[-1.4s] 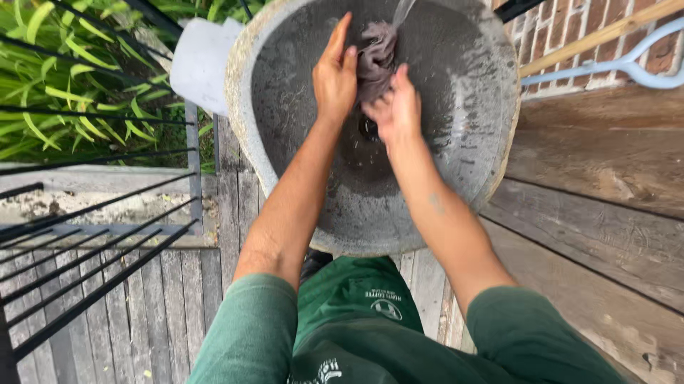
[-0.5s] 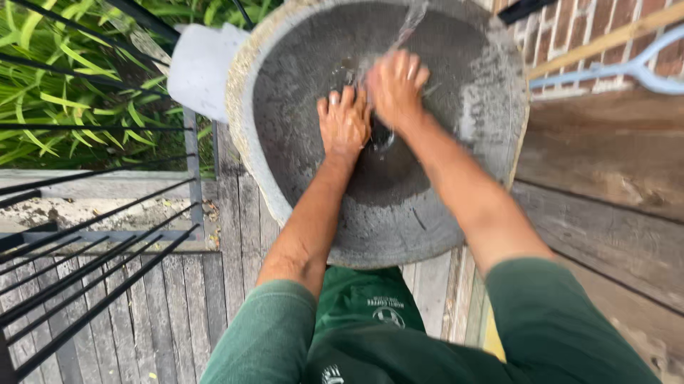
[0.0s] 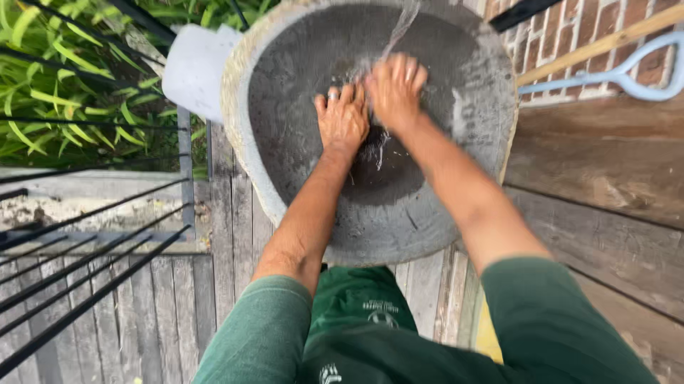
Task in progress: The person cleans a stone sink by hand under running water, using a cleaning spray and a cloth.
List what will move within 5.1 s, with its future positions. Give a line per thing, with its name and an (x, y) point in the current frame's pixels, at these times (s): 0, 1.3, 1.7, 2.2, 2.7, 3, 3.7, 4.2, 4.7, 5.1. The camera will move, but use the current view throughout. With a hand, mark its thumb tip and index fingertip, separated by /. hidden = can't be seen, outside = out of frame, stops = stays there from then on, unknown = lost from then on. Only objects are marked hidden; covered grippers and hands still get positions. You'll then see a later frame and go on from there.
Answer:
grey-mauve cloth: (363, 81) hidden (366, 67) (385, 74) (397, 56) (409, 60) (347, 85) (356, 137) (356, 117) (370, 128)
left hand: (366, 98)/(359, 80) (369, 94)/(366, 74) (367, 95)/(366, 94) (368, 55)/(362, 57) (412, 30)/(395, 31) (435, 50)/(412, 45) (306, 30)/(326, 33) (355, 142)/(316, 94) (346, 94)/(344, 84) (357, 137)/(355, 92)
right hand: (366, 74)/(373, 63) (359, 64)/(365, 73) (375, 44)/(380, 59) unknown

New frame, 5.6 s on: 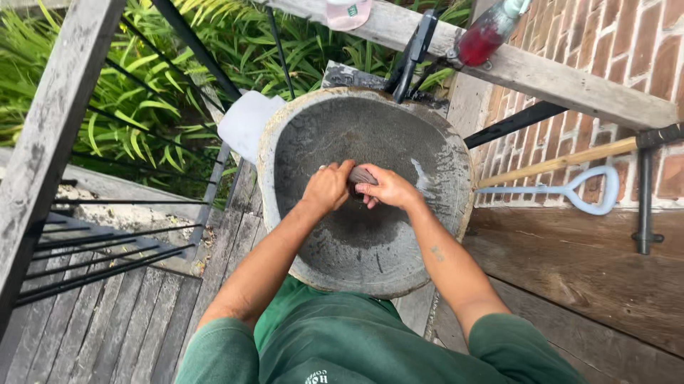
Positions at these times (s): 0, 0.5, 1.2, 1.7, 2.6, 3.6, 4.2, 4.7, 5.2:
left hand: (350, 187)/(355, 164) (347, 163)/(359, 156) (365, 187)/(363, 181) (361, 195)/(362, 191) (359, 207)/(381, 189) (370, 185)/(365, 169) (370, 205)/(378, 196) (360, 179)/(359, 174) (359, 156)/(360, 149)
right hand: (359, 191)/(357, 176) (353, 178)/(354, 163) (357, 210)/(359, 203) (363, 193)/(365, 179) (362, 219)/(369, 211) (378, 165)/(382, 160) (360, 229)/(372, 223) (361, 182)/(373, 178) (361, 154)/(370, 152)

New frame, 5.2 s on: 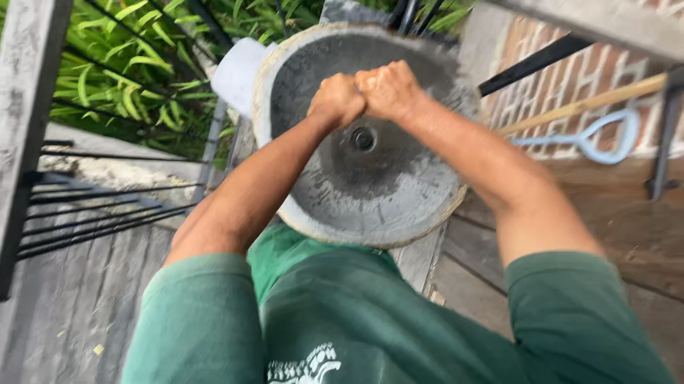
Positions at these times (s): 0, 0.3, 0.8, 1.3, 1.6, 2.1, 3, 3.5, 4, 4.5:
grey-mauve cloth: hidden (342, 108) (277, 171) (176, 322) outside outside outside outside outside outside
spray bottle with white and red trigger head: hidden hidden outside (177, 174) outside outside outside outside outside outside
left hand: (354, 99)/(356, 92) (335, 121)/(332, 96) (287, 184)/(269, 170) (171, 329)/(165, 330) outside outside outside outside outside outside
right hand: (356, 99)/(367, 95) (356, 127)/(351, 78) outside (195, 143)/(189, 129) outside outside outside outside outside outside

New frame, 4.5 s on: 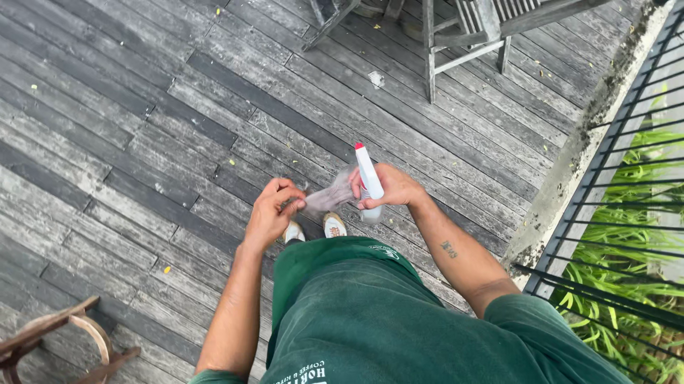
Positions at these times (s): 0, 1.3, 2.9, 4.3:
grey-mauve cloth: (331, 193) (608, 227) outside outside
spray bottle with white and red trigger head: (369, 186) (609, 302) outside outside
left hand: (304, 203)/(302, 195) (677, 208)/outside outside outside
right hand: (361, 210)/(360, 197) (608, 299)/(626, 295) outside outside

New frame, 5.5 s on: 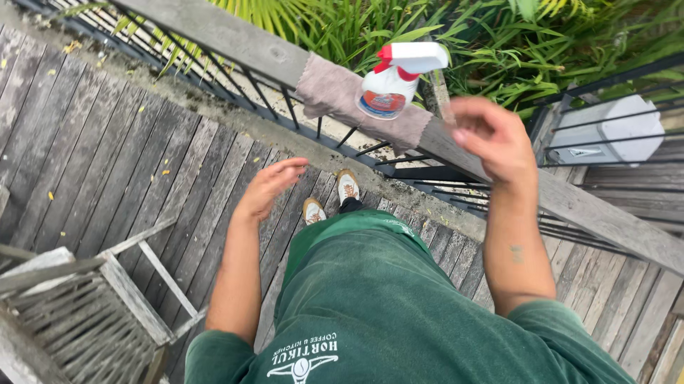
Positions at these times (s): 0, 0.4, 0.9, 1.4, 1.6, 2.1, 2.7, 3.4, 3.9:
left hand: (293, 172)/(303, 164) (332, 228)/(331, 225) (348, 246)/(349, 238) (346, 245)/(341, 233) (355, 283)/(345, 266) (323, 287)/(323, 287) (380, 277)/(377, 271) (508, 364)/(501, 344) (578, 377)/(574, 367)
right hand: (460, 141)/(456, 115) (402, 230)/(403, 221) (393, 273)/(396, 269) (424, 287)/(428, 280) (418, 300)/(419, 291) (402, 310)/(406, 301) (417, 359)/(417, 356) outside outside

